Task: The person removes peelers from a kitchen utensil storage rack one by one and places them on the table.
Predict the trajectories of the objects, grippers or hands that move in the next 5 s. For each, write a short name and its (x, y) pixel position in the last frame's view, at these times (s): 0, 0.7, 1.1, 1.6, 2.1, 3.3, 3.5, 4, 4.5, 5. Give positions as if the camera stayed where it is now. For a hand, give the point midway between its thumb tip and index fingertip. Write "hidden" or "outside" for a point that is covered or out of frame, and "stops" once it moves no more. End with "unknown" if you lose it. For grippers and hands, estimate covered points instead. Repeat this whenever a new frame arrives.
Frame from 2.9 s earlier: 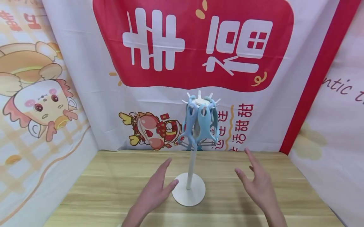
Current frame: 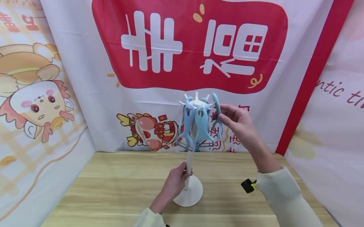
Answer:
light blue Y-shaped peeler: (217, 115) (226, 117) (226, 120) (229, 123) (230, 129) (228, 145) (227, 147) (228, 152) (228, 156) (228, 161)
right hand: (214, 112) (222, 113) (222, 118) (225, 121) (227, 126) (223, 142) (223, 144) (224, 148) (223, 152) (223, 156)

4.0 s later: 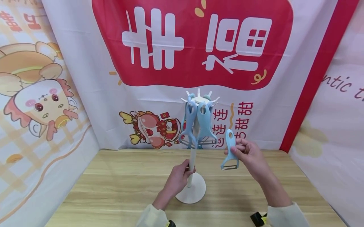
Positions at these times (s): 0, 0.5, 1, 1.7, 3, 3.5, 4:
light blue Y-shaped peeler: (231, 149) (231, 154) (231, 158) (231, 164) (226, 177) (227, 182) (226, 188)
right hand: (227, 146) (226, 150) (226, 154) (225, 160) (221, 173) (222, 177) (222, 183)

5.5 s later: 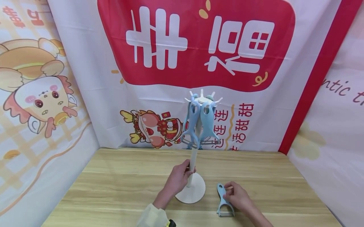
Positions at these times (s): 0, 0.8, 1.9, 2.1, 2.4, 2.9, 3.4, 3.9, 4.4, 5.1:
light blue Y-shaped peeler: (208, 124) (208, 124) (208, 124) (207, 123) (207, 123) (208, 121) (210, 121) (215, 132) (218, 136) (220, 146)
right hand: (221, 191) (225, 165) (207, 128) (207, 127) (206, 128) (208, 126) (210, 127) (214, 134) (218, 139) (219, 149)

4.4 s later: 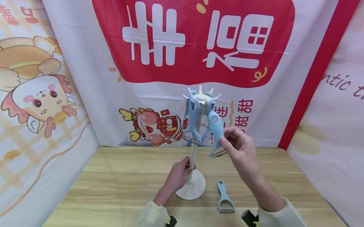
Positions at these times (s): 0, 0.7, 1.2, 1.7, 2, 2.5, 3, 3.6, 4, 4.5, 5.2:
light blue Y-shaped peeler: (217, 133) (220, 143) (221, 148) (224, 153) (227, 156) (235, 163) (240, 171) (239, 179) (240, 184) (241, 189) (241, 193)
right hand: (217, 136) (219, 146) (220, 150) (222, 154) (225, 158) (233, 163) (237, 170) (237, 179) (239, 183) (239, 187) (240, 192)

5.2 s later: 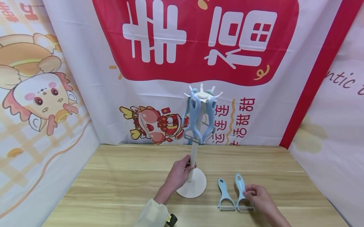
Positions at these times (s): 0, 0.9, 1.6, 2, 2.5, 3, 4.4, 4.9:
periwinkle blue Y-shaped peeler: (211, 117) (211, 117) (211, 117) (211, 117) (211, 117) (211, 117) (215, 119) (219, 117)
right hand: (241, 191) (241, 190) (238, 161) (232, 147) (223, 134) (214, 125) (213, 123) (215, 120)

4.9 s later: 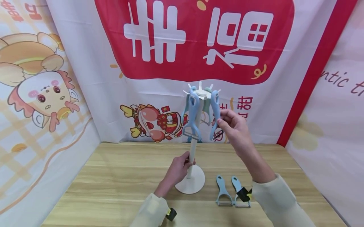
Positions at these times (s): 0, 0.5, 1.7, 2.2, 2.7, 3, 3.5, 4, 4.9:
periwinkle blue Y-shaped peeler: (217, 115) (220, 114) (232, 127) (232, 135) (232, 140) (232, 142) (236, 147) (240, 154) (245, 166)
right hand: (213, 117) (217, 116) (228, 130) (228, 137) (228, 142) (228, 144) (232, 149) (236, 156) (241, 166)

